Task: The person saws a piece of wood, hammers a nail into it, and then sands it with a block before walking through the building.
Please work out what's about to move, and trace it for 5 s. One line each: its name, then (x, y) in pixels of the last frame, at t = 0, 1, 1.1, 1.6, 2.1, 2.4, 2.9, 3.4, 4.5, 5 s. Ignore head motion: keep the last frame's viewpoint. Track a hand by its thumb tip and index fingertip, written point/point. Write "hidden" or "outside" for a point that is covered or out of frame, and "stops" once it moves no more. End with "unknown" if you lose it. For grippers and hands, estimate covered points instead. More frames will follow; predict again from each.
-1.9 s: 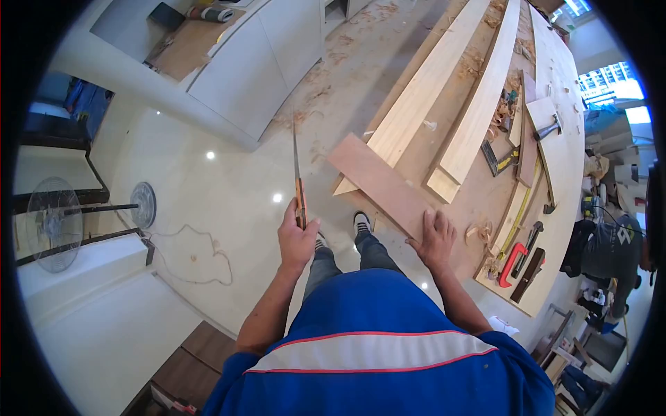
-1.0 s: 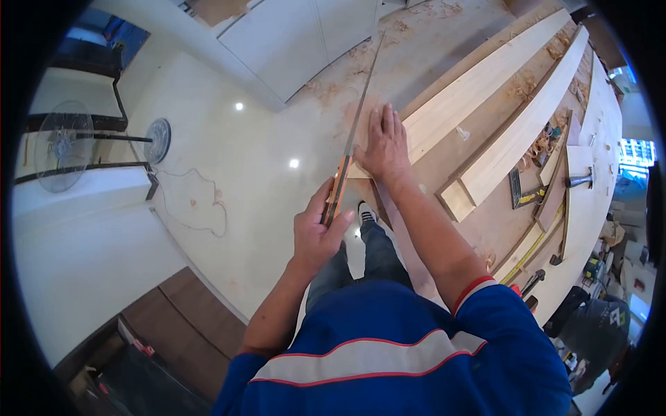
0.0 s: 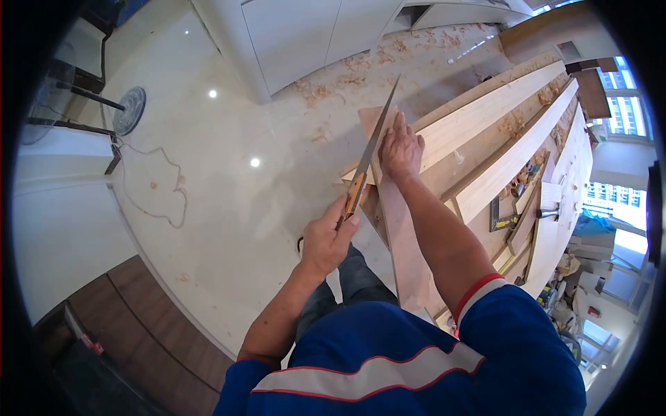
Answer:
hand saw with orange handle: (365, 162) (360, 188) (366, 178) (388, 126) (385, 127) (380, 144) (371, 165) (362, 184) (397, 107) (412, 118)
reddish-brown plywood board: (398, 213) (400, 207) (399, 206) (401, 212) (405, 221) (408, 224) (405, 211) (404, 211) (401, 218) (391, 220)
left hand: (355, 218)/(345, 196) (346, 252)/(337, 226) (350, 238)/(345, 216) (385, 170)/(375, 156) (390, 177)/(380, 153) (383, 195)/(370, 170) (371, 230)/(359, 198) (359, 248)/(351, 215) (396, 145)/(390, 132) (403, 147)/(394, 138)
right hand: (391, 132)/(401, 116) (393, 126)/(399, 108) (393, 127)/(398, 109) (391, 131)/(395, 117) (394, 132)/(395, 125) (393, 131)/(395, 120) (394, 128)/(398, 109) (391, 131)/(398, 111) (393, 140)/(404, 123) (399, 156)/(414, 139)

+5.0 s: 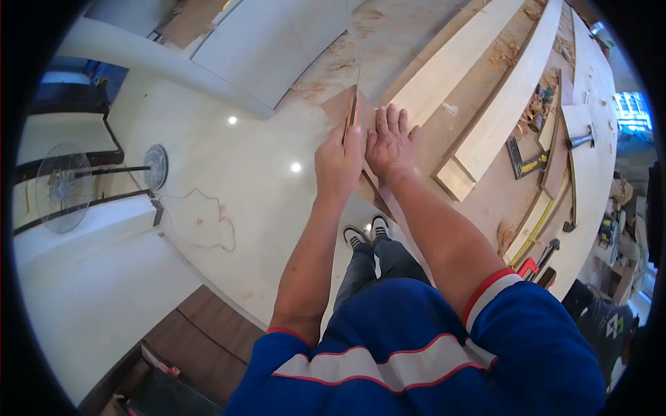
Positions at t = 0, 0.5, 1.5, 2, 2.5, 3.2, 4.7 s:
hand saw with orange handle: (355, 96) (353, 120) (366, 67) (356, 99) (353, 116) (350, 114) (359, 92)
reddish-brown plywood board: (387, 200) hidden hidden (380, 186) (381, 188) (381, 192) (379, 187)
left hand: (354, 129)/(349, 122) (347, 164)/(340, 154) (352, 83)/(354, 109) (343, 133)/(345, 155) (341, 166)/(339, 155) (340, 164)/(338, 153) (343, 126)/(342, 153)

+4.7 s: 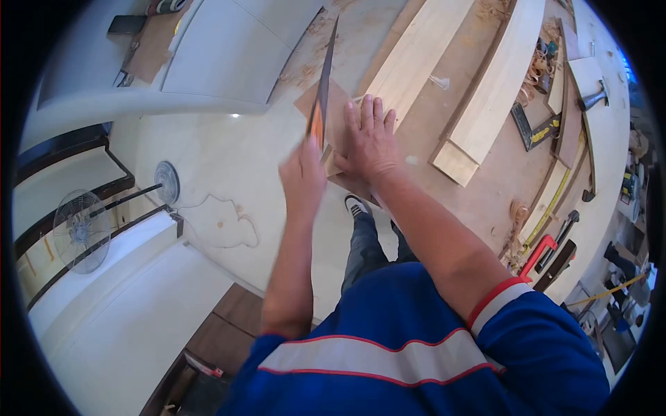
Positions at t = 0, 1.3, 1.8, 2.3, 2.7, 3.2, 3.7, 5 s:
hand saw with orange handle: (322, 96) (328, 65) (320, 136) (314, 193) (331, 54) (315, 187) (322, 123) (313, 67)
reddish-brown plywood board: (369, 187) (370, 188) (369, 187) (370, 188) (377, 193) (376, 197) (378, 198) (386, 207)
left hand: (310, 140)/(318, 166) (318, 101)/(327, 123) (308, 190)/(316, 194) (302, 255)/(316, 257) (323, 81)/(333, 104) (302, 256)/(318, 257) (312, 169)/(319, 179) (315, 115)/(299, 99)

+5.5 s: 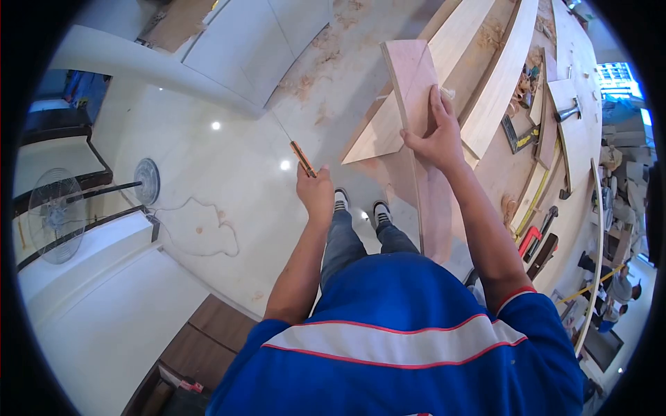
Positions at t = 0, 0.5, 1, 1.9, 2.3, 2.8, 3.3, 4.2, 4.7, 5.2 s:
hand saw with orange handle: (292, 142) (318, 139) (339, 121) (363, 75) (284, 125) (283, 115) (275, 123) (284, 128) (278, 139) (283, 118)
reddish-brown plywood board: (429, 166) (416, 215) (428, 215) (415, 231) (382, 214) (376, 197) (370, 199) (363, 198) (358, 196) (371, 210)
long pale plank with angled end: (447, 50) (447, 50) (447, 50) (443, 48) (448, 35) stops
left hand: (323, 167)/(315, 166) (342, 167)/(333, 165) (344, 167)/(312, 140) (372, 94)/(346, 76) (287, 146)/(286, 151) (287, 136)/(286, 136) (280, 148)/(278, 147) (293, 152)/(289, 150) (288, 160)/(282, 157) (292, 134)/(288, 133)
right hand: (405, 134)/(435, 87) (408, 229)/(411, 171) (417, 234)/(428, 185) (399, 240)/(395, 194) (361, 227)/(349, 184) (349, 199)/(344, 157) (340, 205)/(332, 165) (351, 207)/(338, 162) (344, 203)/(333, 156) (335, 188)/(336, 139)

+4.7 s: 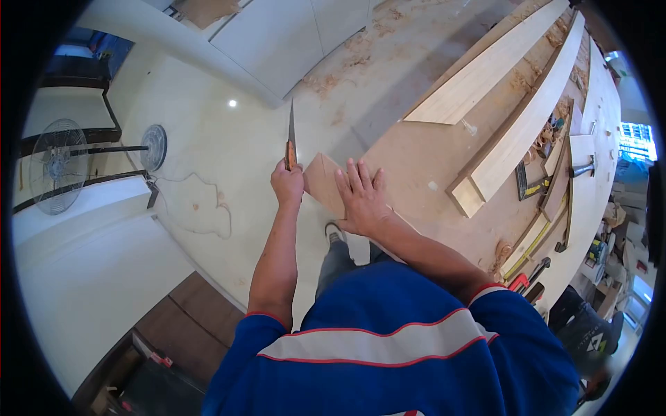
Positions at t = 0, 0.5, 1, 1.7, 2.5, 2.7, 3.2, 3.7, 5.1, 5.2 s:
hand saw with orange handle: (291, 140) (300, 121) (315, 105) (298, 147) (321, 213) (323, 222) (319, 244) (318, 250) (352, 130) (341, 171)
reddish-brown plywood board: (359, 216) (369, 232) (369, 225) (364, 213) (373, 226) (374, 229) (374, 229) hidden (374, 234) (373, 232)
left hand: (297, 165)/(292, 160) (306, 139)/(303, 137) (319, 124)/(315, 120) (300, 180)/(294, 165) (316, 261)/(311, 241) (315, 271)/(311, 251) (313, 294)/(305, 274) (307, 303)/(300, 285) (351, 146)/(351, 156) (332, 210)/(331, 205)
right hand: (344, 219)/(343, 171) (338, 203)/(350, 155) (349, 166)/(370, 143) (374, 148)/(401, 141) (363, 143)/(390, 129) (362, 144)/(377, 131) (362, 144)/(375, 139) unknown

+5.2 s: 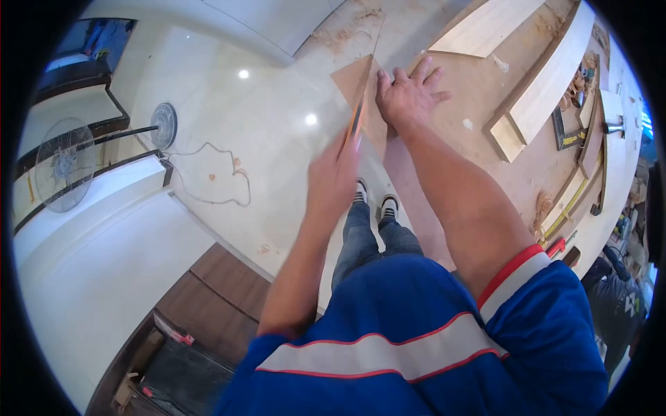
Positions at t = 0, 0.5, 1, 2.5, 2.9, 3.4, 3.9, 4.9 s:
hand saw with orange handle: (362, 96) (350, 139) (337, 186) (376, 47) (340, 185) (339, 181) (379, 41) (342, 184)
left hand: (354, 141)/(352, 139) (387, 37)/(383, 59) (319, 263)/(315, 236) (368, 75)/(368, 101) (323, 248)/(317, 227) (324, 247)/(318, 225) (369, 67)/(374, 87) (329, 236)/(323, 220)

